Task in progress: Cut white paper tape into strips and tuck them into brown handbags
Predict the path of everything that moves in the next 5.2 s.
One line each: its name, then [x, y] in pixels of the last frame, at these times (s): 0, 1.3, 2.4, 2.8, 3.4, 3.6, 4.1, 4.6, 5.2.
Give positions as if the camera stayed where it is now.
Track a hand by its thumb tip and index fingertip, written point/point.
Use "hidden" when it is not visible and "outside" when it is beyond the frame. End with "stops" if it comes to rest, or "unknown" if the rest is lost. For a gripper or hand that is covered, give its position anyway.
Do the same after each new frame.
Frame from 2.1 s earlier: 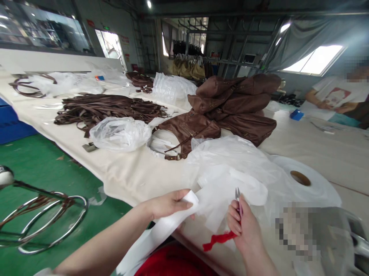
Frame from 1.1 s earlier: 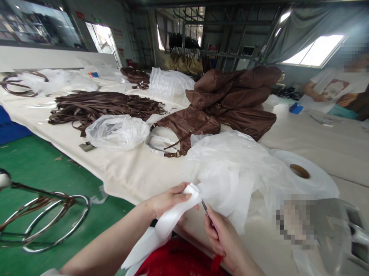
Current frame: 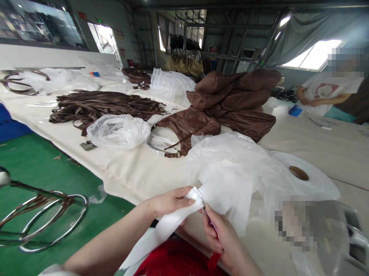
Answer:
thread snips with red ribbon: [208, 217] [209, 212] [209, 213] [209, 212] [208, 210] [208, 209] [225, 191] [206, 212] [199, 209]
bundle of white paper tape strips: [178, 214] [177, 209] [179, 214] [178, 218] [179, 221] [179, 220] [175, 218] [171, 211] [171, 218]
left hand: [196, 203]/[200, 203] [191, 196]/[193, 191] [195, 206]/[196, 201] [196, 210]/[197, 203] [194, 213]/[200, 206] [193, 210]/[200, 205] [193, 204]/[192, 201] [180, 201]/[181, 198] [184, 208]/[184, 205]
right hand: [206, 204]/[202, 221] [210, 204]/[208, 224] [208, 209]/[210, 227] [208, 207]/[209, 225] [207, 203]/[211, 221] [205, 202]/[211, 221] [225, 183]/[226, 202] [208, 206]/[208, 227] [199, 205]/[202, 225]

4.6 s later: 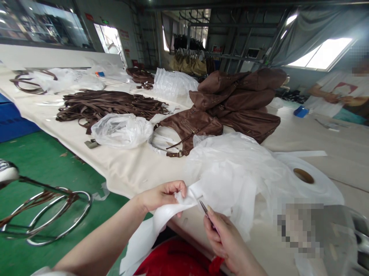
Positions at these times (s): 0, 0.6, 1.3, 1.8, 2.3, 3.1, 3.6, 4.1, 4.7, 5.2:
thread snips with red ribbon: [207, 213] [200, 210] [203, 210] [202, 208] [204, 206] [204, 212] [200, 213] [200, 210] [227, 181] [248, 183]
bundle of white paper tape strips: [171, 211] [172, 217] [173, 218] [176, 221] [176, 222] [171, 217] [172, 225] [173, 225] [170, 218] [173, 217]
left hand: [181, 201]/[182, 198] [184, 208]/[185, 205] [188, 208]/[188, 205] [189, 216]/[192, 211] [187, 213]/[193, 210] [185, 206]/[185, 203] [186, 220]/[187, 214] [185, 221]/[189, 215] [181, 213]/[186, 209] [183, 214]/[183, 208]
right hand: [209, 207]/[209, 228] [200, 206]/[203, 225] [201, 205]/[205, 223] [200, 203]/[206, 223] [202, 199]/[208, 217] [202, 209]/[208, 228] [197, 210]/[204, 227] [198, 205]/[207, 224] [225, 170]/[226, 183] [244, 179]/[242, 193]

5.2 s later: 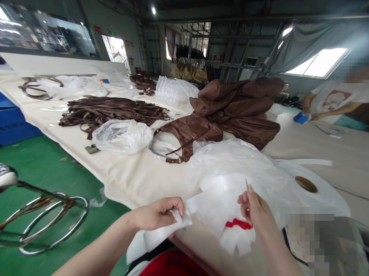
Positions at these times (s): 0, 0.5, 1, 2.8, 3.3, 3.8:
thread snips with red ribbon: [248, 192] [195, 246] [186, 247] [180, 240] [207, 201] [230, 177]
bundle of white paper tape strips: [170, 228] [157, 252] [154, 253] [151, 263] [157, 249] [154, 219]
left hand: [181, 225]/[182, 218] [169, 243]/[167, 240] [166, 243]/[165, 237] [166, 251]/[166, 249] [166, 248]/[170, 236] [165, 211]/[165, 208]
right hand: [244, 188]/[242, 203] [196, 240]/[197, 272] [187, 240]/[188, 274] [180, 257]/[176, 236] [205, 194]/[199, 217] [222, 171]/[225, 181]

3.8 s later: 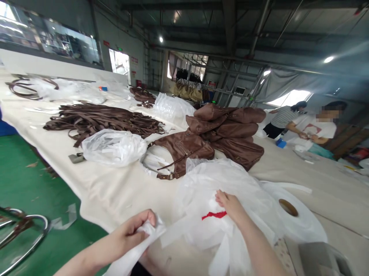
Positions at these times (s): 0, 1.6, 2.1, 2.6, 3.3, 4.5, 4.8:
thread snips with red ribbon: [221, 198] [213, 226] hidden hidden [213, 252] [235, 227] [232, 261]
bundle of white paper tape strips: [141, 244] [152, 249] [182, 262] [178, 250] [187, 236] [179, 252] [176, 256]
left hand: [154, 234]/[153, 230] [171, 224]/[174, 213] outside/[198, 259] [196, 250]/[194, 244] [219, 216]/[214, 212] [199, 245]/[194, 242] [197, 246]/[192, 245]
right hand: [213, 191]/[215, 201] [205, 226]/[207, 227] unknown

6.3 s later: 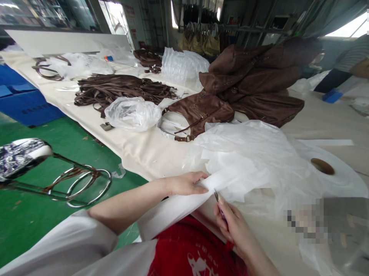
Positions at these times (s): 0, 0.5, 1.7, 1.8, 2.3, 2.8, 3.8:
thread snips with red ribbon: [219, 204] [220, 203] [217, 195] [217, 194] [217, 193] [216, 190] [212, 183]
left hand: [209, 194]/[210, 185] [211, 191]/[219, 181] [214, 192]/[210, 194] stops
right hand: [219, 198]/[216, 216] [220, 198]/[218, 214] [218, 192]/[216, 208] [218, 192]/[216, 207] [218, 191]/[217, 206] [215, 187]/[216, 203] [211, 178]/[218, 194]

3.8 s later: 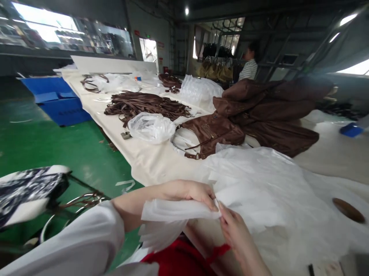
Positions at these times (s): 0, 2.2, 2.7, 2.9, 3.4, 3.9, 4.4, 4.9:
thread snips with red ribbon: [220, 208] [226, 204] [248, 193] [238, 208] [221, 187] [248, 185] [219, 189] [242, 193]
bundle of white paper tape strips: hidden [188, 196] [192, 204] [193, 205] [184, 197] [183, 193] [184, 199] [173, 187]
right hand: [219, 202]/[226, 222] [231, 212]/[224, 199] [247, 202]/[249, 202] [235, 212]/[234, 214] [221, 193]/[221, 191] [250, 190]/[250, 192] [225, 194]/[221, 194] [248, 196]/[245, 198]

